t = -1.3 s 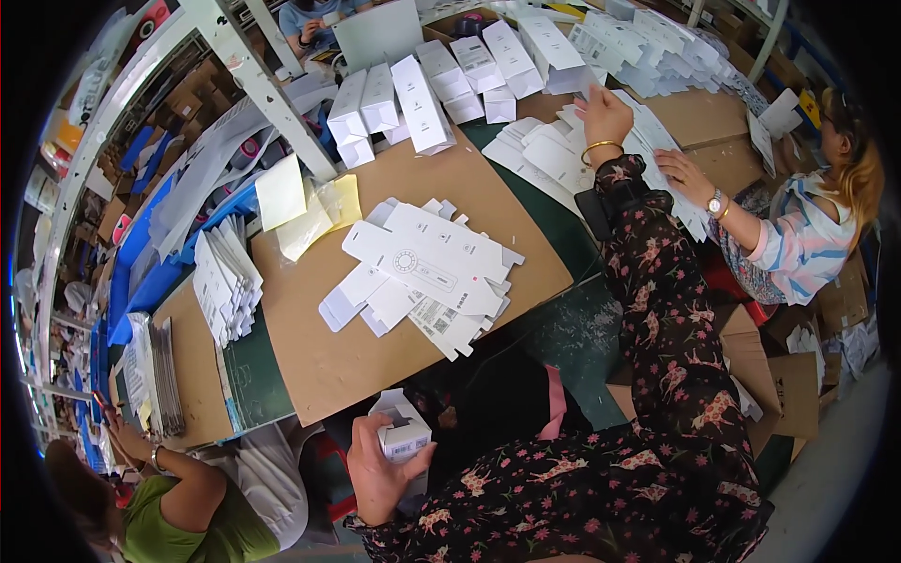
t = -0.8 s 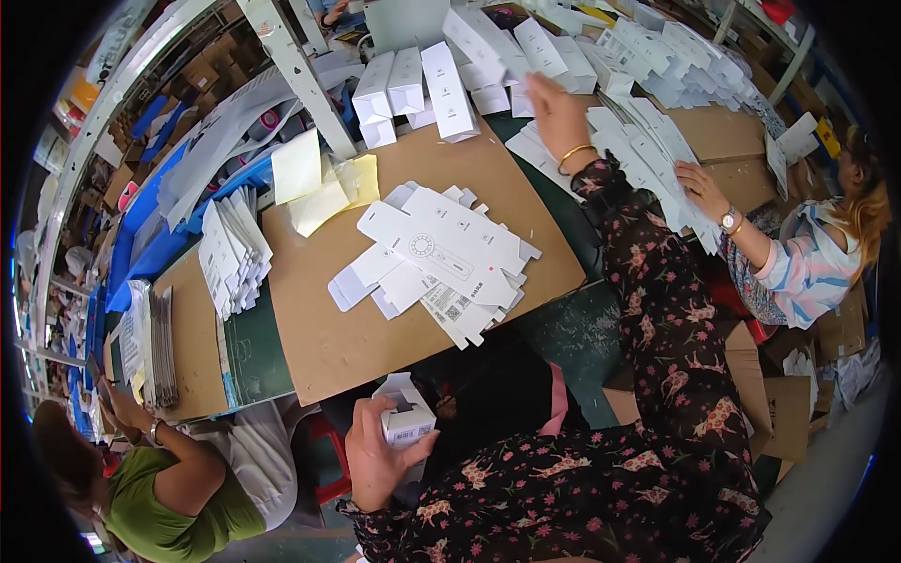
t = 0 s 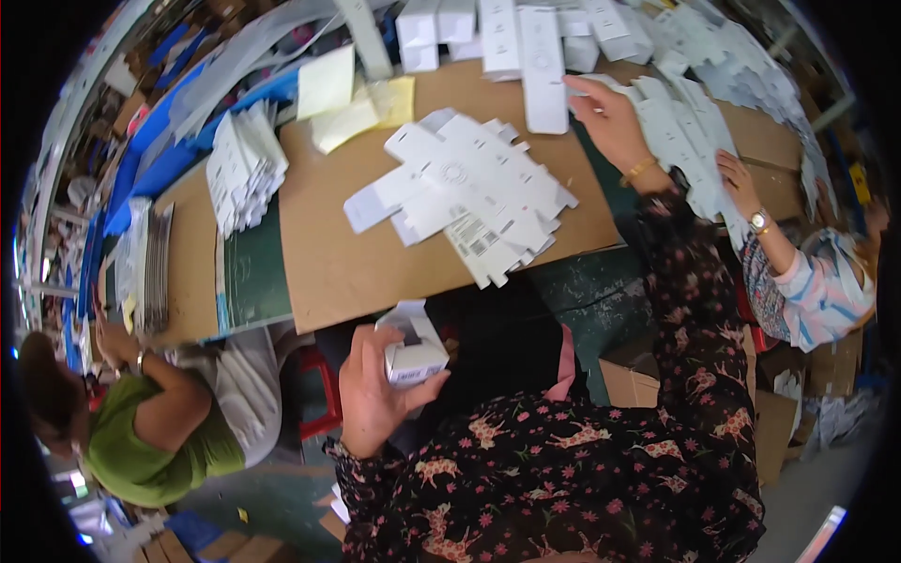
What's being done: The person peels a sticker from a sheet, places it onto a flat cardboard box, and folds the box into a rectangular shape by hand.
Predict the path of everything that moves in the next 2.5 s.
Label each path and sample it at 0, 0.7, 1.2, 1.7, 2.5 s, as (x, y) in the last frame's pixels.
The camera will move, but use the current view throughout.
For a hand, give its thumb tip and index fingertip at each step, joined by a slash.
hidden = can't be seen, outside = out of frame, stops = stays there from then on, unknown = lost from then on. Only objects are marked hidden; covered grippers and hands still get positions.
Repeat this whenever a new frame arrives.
white folded carton with barcode end: (414, 348) (427, 353) (423, 362) (427, 364) (362, 361)
long white folded carton: (543, 68) (537, 106) stops
left hand: (440, 373)/(393, 335) (459, 378)/(404, 337) (461, 397)/(391, 336) (456, 394)/(402, 322) (436, 393)/(432, 370)
right hand: (567, 101)/(557, 80) (441, 338)/(424, 317) (446, 357)/(430, 331) (436, 364)/(428, 333) (452, 376)/(431, 332)

